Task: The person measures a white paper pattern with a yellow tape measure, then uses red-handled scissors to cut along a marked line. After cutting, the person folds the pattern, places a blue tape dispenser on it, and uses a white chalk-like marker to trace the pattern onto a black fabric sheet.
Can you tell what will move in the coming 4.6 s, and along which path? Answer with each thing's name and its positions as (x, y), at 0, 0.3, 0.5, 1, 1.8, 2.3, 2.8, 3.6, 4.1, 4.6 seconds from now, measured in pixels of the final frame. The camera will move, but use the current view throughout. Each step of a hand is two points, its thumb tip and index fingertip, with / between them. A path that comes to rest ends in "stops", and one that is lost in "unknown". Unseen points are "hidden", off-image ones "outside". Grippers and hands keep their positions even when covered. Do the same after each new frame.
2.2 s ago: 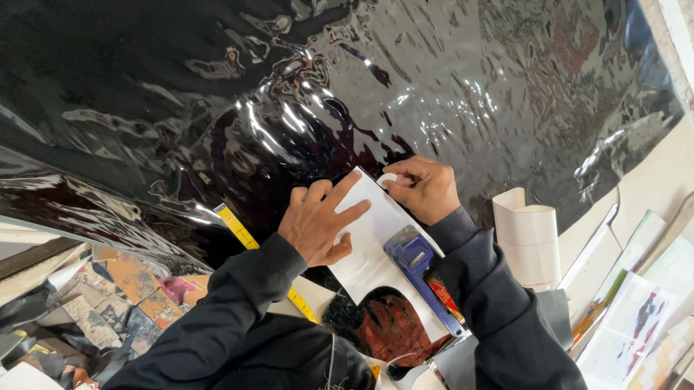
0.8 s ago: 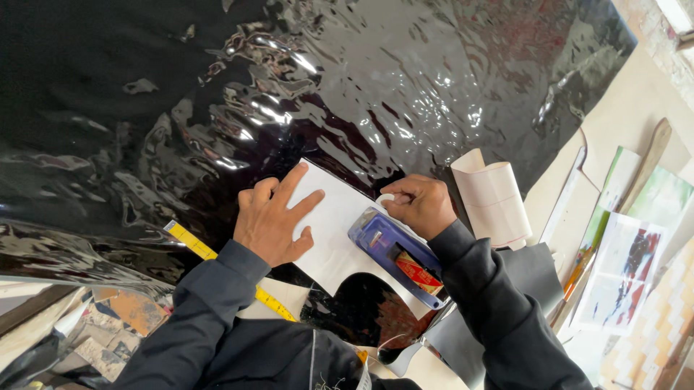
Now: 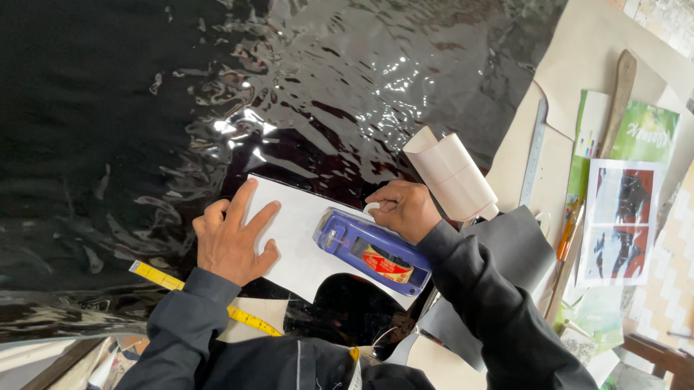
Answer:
white tailor's chalk: (372, 207) (380, 210) (388, 216) (437, 210) (409, 209) (393, 208) (414, 226) (445, 254) (489, 314) (439, 312)
left hand: (268, 243)/(275, 207) (266, 242)/(273, 206) (264, 241)/(272, 206) (284, 261)/(285, 229) (425, 305)/(428, 261) (418, 307)/(425, 262) (415, 307)/(425, 263) (415, 310)/(426, 267) (438, 259)/(433, 257) (419, 251)/(434, 244)
right hand: (371, 213)/(369, 200) (380, 215)/(378, 204) (388, 220)/(385, 210) (441, 218)/(443, 202) (411, 212)/(411, 195) (394, 212)/(390, 198) (415, 230)/(411, 216) (445, 257)/(441, 246) (490, 318)/(494, 309) (441, 317)/(447, 309)

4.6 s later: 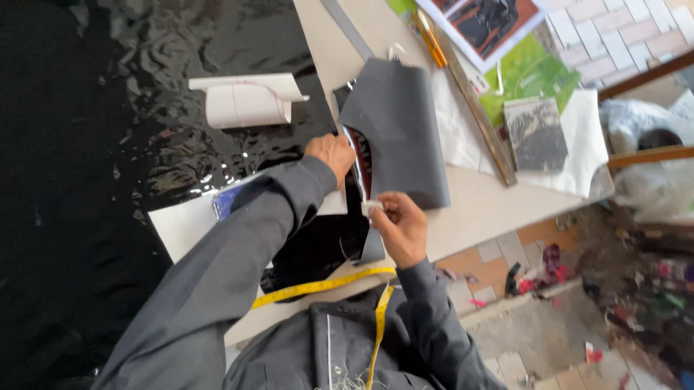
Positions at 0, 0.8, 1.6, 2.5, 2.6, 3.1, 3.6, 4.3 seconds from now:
white tailor's chalk: (371, 207) (335, 208) (332, 233) (334, 194) (335, 191) (340, 187) (335, 189) (361, 220)
left hand: (334, 177)/(342, 162) (332, 184)/(337, 162) (332, 186)/(337, 163) (328, 176)/(333, 166) (328, 173)/(332, 168) (328, 168)/(332, 168) (330, 173)/(331, 167) (285, 141)/(277, 133)
right hand: (374, 209)/(377, 199) (332, 213)/(336, 201) (328, 236)/(335, 225) (330, 200)/(337, 190) (331, 196)/(338, 186) (337, 194)/(344, 186) (330, 194)/(337, 187) (359, 227)/(366, 217)

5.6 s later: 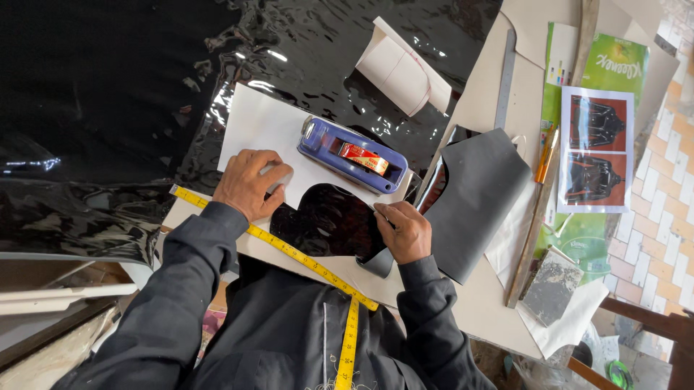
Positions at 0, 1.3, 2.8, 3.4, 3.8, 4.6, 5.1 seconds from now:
white paper pattern: (291, 152) (291, 152) (291, 152) (294, 158) (293, 158) (293, 157) (316, 157)
blue tape dispenser: (354, 155) (354, 155) (354, 155) (364, 164) (365, 165) (369, 166) (369, 170)
left hand: (279, 190)/(289, 171) (281, 187)/(289, 171) (282, 170)/(286, 156) (273, 164)/(268, 138) (272, 169)/(272, 137) (271, 171)/(271, 140) (265, 174)/(265, 145)
right hand: (378, 214)/(377, 204) (375, 212)/(374, 203) (429, 235)/(436, 226) (378, 204)/(427, 149) (377, 199)/(414, 160) (375, 209)/(421, 160) (420, 215)/(433, 212)

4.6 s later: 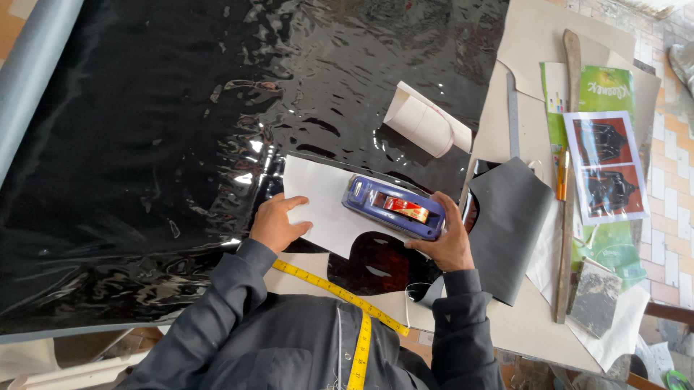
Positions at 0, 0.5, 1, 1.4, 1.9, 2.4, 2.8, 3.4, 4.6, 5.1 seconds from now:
white paper pattern: (336, 209) (348, 207) (354, 207) (348, 207) (346, 207) (344, 209) (338, 211) (342, 213) (334, 213) (334, 213)
left hand: (309, 226)/(305, 200) (305, 229)/(303, 205) (300, 214)/(293, 196) (293, 200)/(290, 187) (292, 200)/(289, 185) (292, 202)/(290, 187) (293, 205)/(289, 190) (285, 227)/(286, 193) (304, 235)/(328, 222) (335, 240)/(326, 203)
right hand: (406, 243)/(436, 194) (445, 243)/(456, 238) (445, 242)/(456, 223) (441, 245)/(456, 222) (439, 243)/(454, 221) (440, 245)/(454, 223) (439, 246)/(451, 225) (436, 254)/(452, 225) (427, 260)/(447, 224) (429, 258)/(449, 220)

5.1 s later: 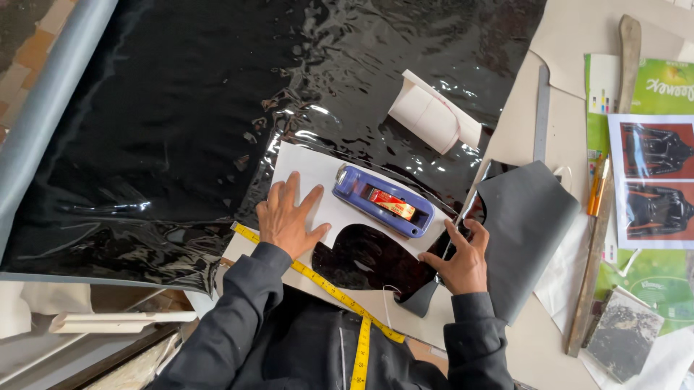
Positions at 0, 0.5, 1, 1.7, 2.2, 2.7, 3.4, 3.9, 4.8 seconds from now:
white tailor's chalk: hidden (464, 268) (325, 253) (271, 218) (270, 219) (317, 238) (354, 259) (365, 252) (337, 258)
left hand: (325, 226)/(319, 188) (315, 228)/(307, 183) (283, 218)/(313, 192) (289, 212)/(324, 192) (290, 213)/(329, 192) (295, 214)/(331, 192) (294, 212)/(330, 192) (309, 217)/(321, 201) (329, 238)/(326, 200)
right hand: (421, 258)/(449, 221) (453, 264)/(468, 243) (330, 261)/(328, 250) (276, 225)/(274, 215) (277, 228)/(270, 216) (319, 241)/(315, 229) (361, 267)/(360, 254) (363, 259)/(375, 241) (337, 263)/(343, 251)

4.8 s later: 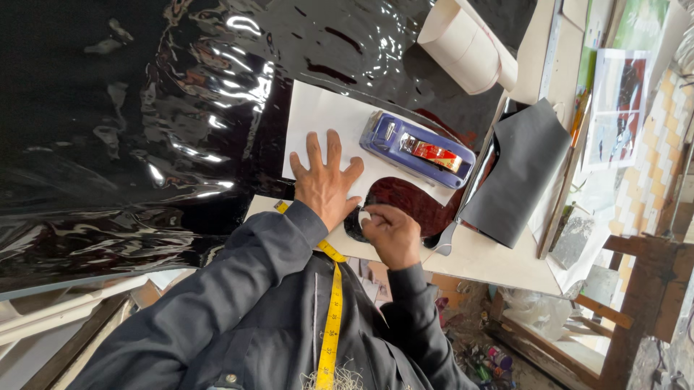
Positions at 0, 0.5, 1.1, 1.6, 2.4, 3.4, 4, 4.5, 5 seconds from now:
white tailor's chalk: (364, 217) (372, 197) (377, 190) (385, 184) (424, 196) (432, 200) (448, 224) (382, 210) (305, 172)
left hand: (357, 198)/(355, 156) (356, 199)/(355, 159) (356, 200)/(355, 159) (356, 200)/(355, 160) (357, 199)/(356, 160) (356, 201)/(355, 162) (353, 191)/(353, 157) (321, 151)/(342, 137) (309, 139)/(339, 132)
right hand: (367, 222)/(369, 209) (387, 204)/(379, 197) (385, 200)/(381, 190) (392, 196)/(390, 185) (427, 206)/(429, 194) (436, 209)/(438, 200) (447, 230)/(455, 215) (383, 218)/(388, 201) (305, 169)/(313, 158)

